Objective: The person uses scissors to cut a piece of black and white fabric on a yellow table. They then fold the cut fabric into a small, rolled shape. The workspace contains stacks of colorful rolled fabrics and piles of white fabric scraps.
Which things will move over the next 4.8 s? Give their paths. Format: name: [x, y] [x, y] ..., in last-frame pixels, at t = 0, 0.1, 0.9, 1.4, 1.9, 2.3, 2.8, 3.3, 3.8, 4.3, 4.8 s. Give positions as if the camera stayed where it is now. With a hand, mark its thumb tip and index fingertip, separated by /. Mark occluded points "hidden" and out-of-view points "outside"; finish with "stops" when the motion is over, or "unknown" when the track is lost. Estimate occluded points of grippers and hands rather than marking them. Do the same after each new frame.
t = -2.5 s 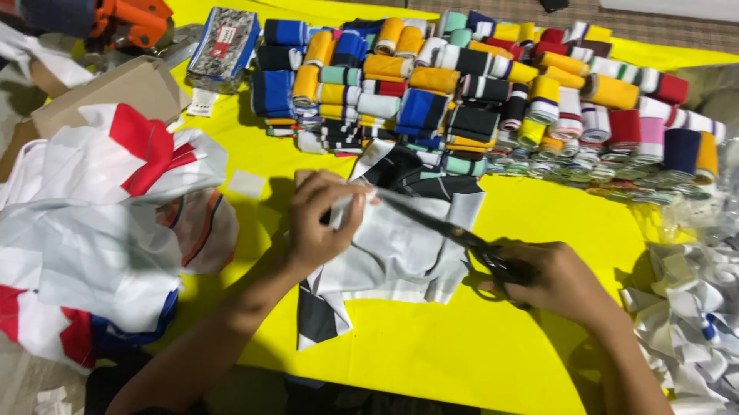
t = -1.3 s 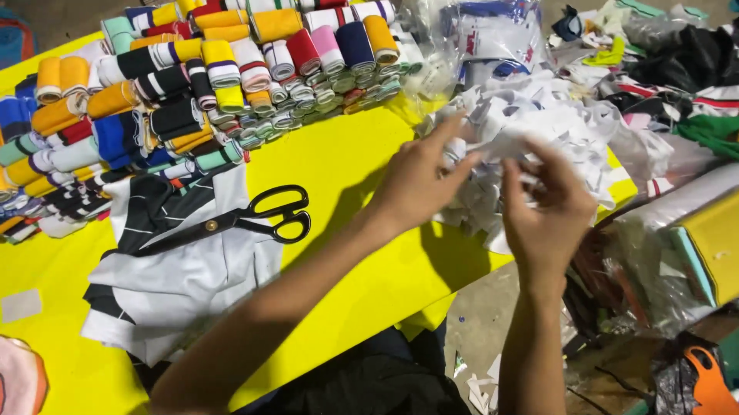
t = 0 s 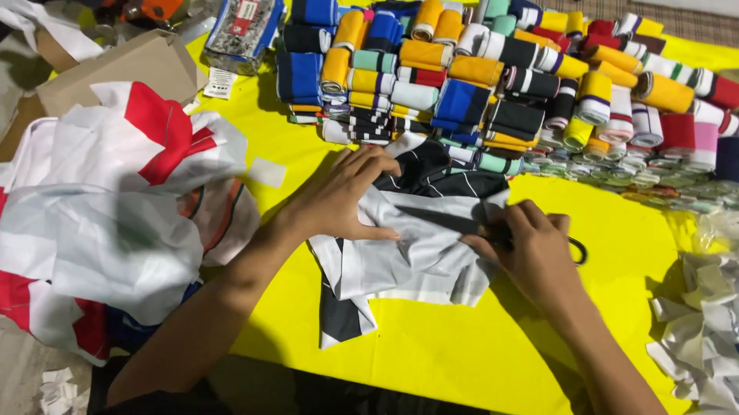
black tailor scissors: [483, 229] [497, 231] [613, 247] [613, 247] [613, 247] [613, 247] [613, 247] [613, 247] [613, 247] [600, 238] [582, 251]
black and white striped fabric: [406, 236] [407, 237] [418, 241] [482, 236] [435, 238] [401, 269] [395, 268] [408, 276] [388, 260] [370, 253] [366, 253]
left hand: [398, 241]/[399, 176] [397, 240]/[393, 191] [401, 236]/[410, 217] [422, 252]/[427, 178] [350, 266]/[338, 217] [503, 289]/[516, 194] [413, 202]/[411, 209] [508, 318]/[540, 207] [465, 235]/[494, 256] [462, 232]/[480, 206] [476, 230]/[478, 210]
right hand: [468, 241]/[491, 220] [487, 247]/[512, 226] [509, 251]/[513, 223] [605, 250]/[572, 246] [565, 239]/[541, 236] [515, 271]/[490, 216] [483, 271]/[474, 256] [515, 257]/[498, 256] [502, 232]/[506, 199] [519, 229]/[515, 209] [478, 234]/[479, 225]

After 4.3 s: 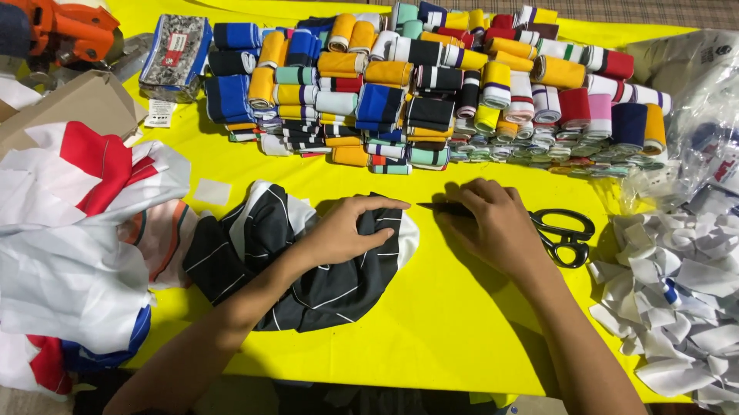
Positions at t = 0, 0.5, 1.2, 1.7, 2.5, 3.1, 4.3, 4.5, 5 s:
black tailor scissors: [514, 217] [492, 230] [453, 214] [452, 216] [473, 229] [474, 234] [459, 243] stops
black and white striped fabric: [300, 259] [297, 259] [288, 256] [286, 257] [284, 255] stops
left hand: [391, 228]/[407, 202] [403, 225]/[408, 206] [380, 204]/[386, 195] [376, 206]/[383, 195] [371, 207]/[380, 183] [369, 211]/[379, 187] [355, 209]/[368, 178] [349, 202]/[367, 177] [367, 211]/[378, 179]
right hand: [451, 219]/[445, 200] [411, 229]/[410, 220] [488, 260]/[485, 227] [500, 265]/[488, 224] [499, 274]/[517, 260] [502, 281]/[508, 265] [495, 298]/[495, 279] [492, 292]/[493, 272] [494, 287]/[496, 274]

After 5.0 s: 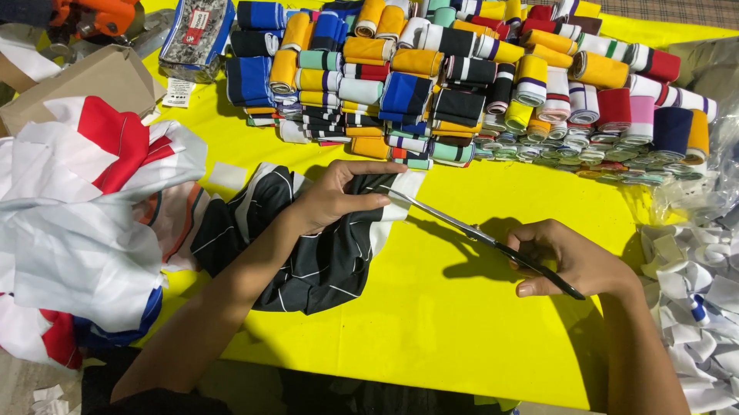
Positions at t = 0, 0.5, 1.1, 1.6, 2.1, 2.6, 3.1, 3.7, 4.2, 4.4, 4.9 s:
black tailor scissors: [483, 237] [480, 239] [478, 238] [478, 239] [479, 235] [470, 234] [463, 244] stops
left hand: [389, 202]/[402, 170] [393, 210]/[409, 175] [392, 209]/[407, 170] [391, 210]/[408, 171] [391, 200]/[407, 167] [390, 203]/[405, 170] [389, 211]/[409, 169] [387, 220]/[411, 176] stops
right hand: [516, 288]/[517, 274] [509, 286]/[518, 276] [507, 284]/[520, 278] [505, 282]/[523, 276] [513, 287]/[519, 278] [502, 293]/[512, 275] [501, 302]/[505, 284] [507, 299]/[509, 285] [498, 291]/[511, 285] [493, 290]/[511, 285] [502, 300]/[504, 289]

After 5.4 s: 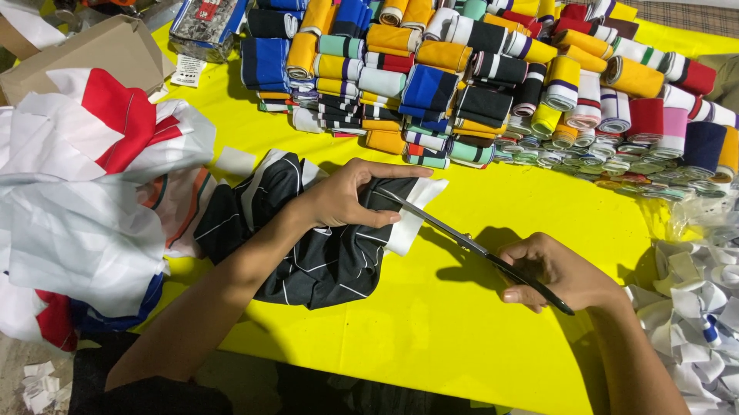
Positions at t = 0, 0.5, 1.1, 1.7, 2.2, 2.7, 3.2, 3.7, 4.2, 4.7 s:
black tailor scissors: [473, 246] [471, 247] [471, 246] [503, 231] [484, 214] stops
white fabric strip: hidden hidden hidden hidden hidden hidden hidden outside outside [607, 308]
left hand: [399, 218]/[428, 173] [398, 222]/[428, 178] [397, 221]/[430, 182] [397, 172]/[400, 171] [520, 286]/[537, 252] [654, 325]/[656, 323] outside outside outside [526, 398]/[535, 332]
right hand: [502, 295]/[513, 297] [508, 307]/[512, 297] [496, 294]/[513, 299] [530, 289]/[548, 289] [512, 272]/[516, 233] [665, 358]/[678, 355] outside outside outside [640, 289]/[645, 279]

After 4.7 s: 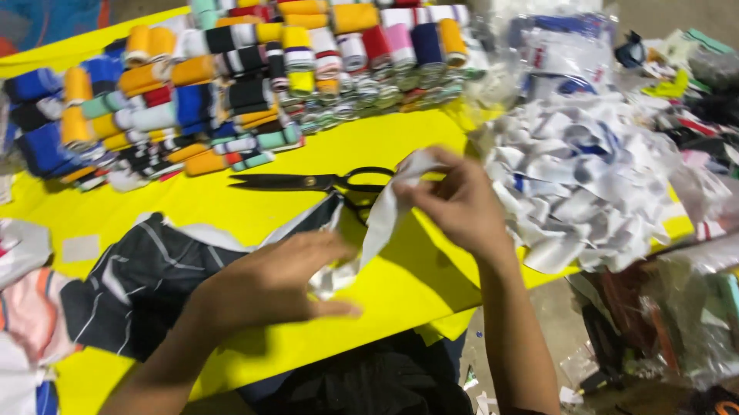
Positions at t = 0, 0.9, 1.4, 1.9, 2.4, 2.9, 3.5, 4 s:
white fabric strip: [383, 213] [345, 252] [345, 255] [346, 254] [345, 251] [343, 244] [341, 251] [345, 252]
left hand: [350, 318]/[356, 261] [354, 244]/[360, 221] [348, 235]/[357, 225] [348, 226]/[359, 216] [361, 241]/[363, 228] [356, 230]/[360, 227] [352, 216]/[334, 203] [355, 218]/[333, 203]
right hand: [397, 186]/[398, 176] [366, 224]/[375, 198] [368, 240]/[371, 225] [363, 235]/[366, 224] [366, 235]/[366, 227] [363, 231]/[363, 225] [360, 235]/[359, 226] [367, 219]/[366, 214]

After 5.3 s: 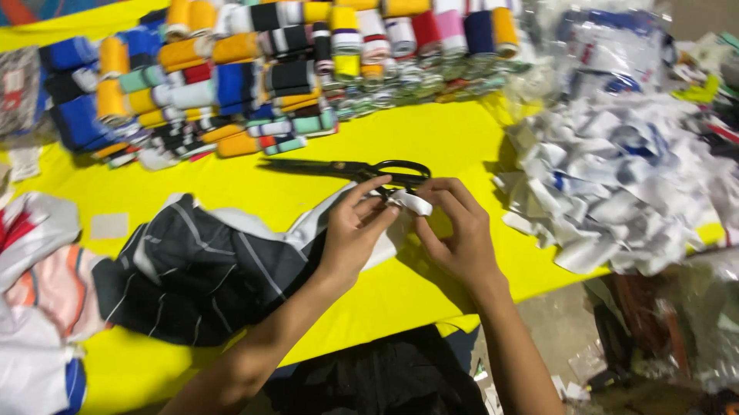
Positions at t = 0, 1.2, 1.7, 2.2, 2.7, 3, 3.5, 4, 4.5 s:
white fabric strip: [398, 219] [434, 220] [432, 215] [441, 223] [442, 227] [435, 219] [435, 203] [435, 207] [426, 204]
left hand: [400, 212]/[390, 177] [423, 212]/[421, 193] [421, 211]/[423, 185] [424, 218]/[427, 198] [424, 208]/[421, 197] [421, 203]/[420, 192] [428, 207]/[420, 180] [432, 209]/[420, 187] [428, 213]/[390, 182]
right hand: [416, 212]/[415, 202] [450, 222]/[434, 227] [427, 239]/[432, 231] [451, 226]/[444, 215] [450, 248]/[441, 244] [436, 253]/[430, 243] [423, 219]/[428, 231] [442, 215]/[432, 221] [441, 203]/[442, 198]

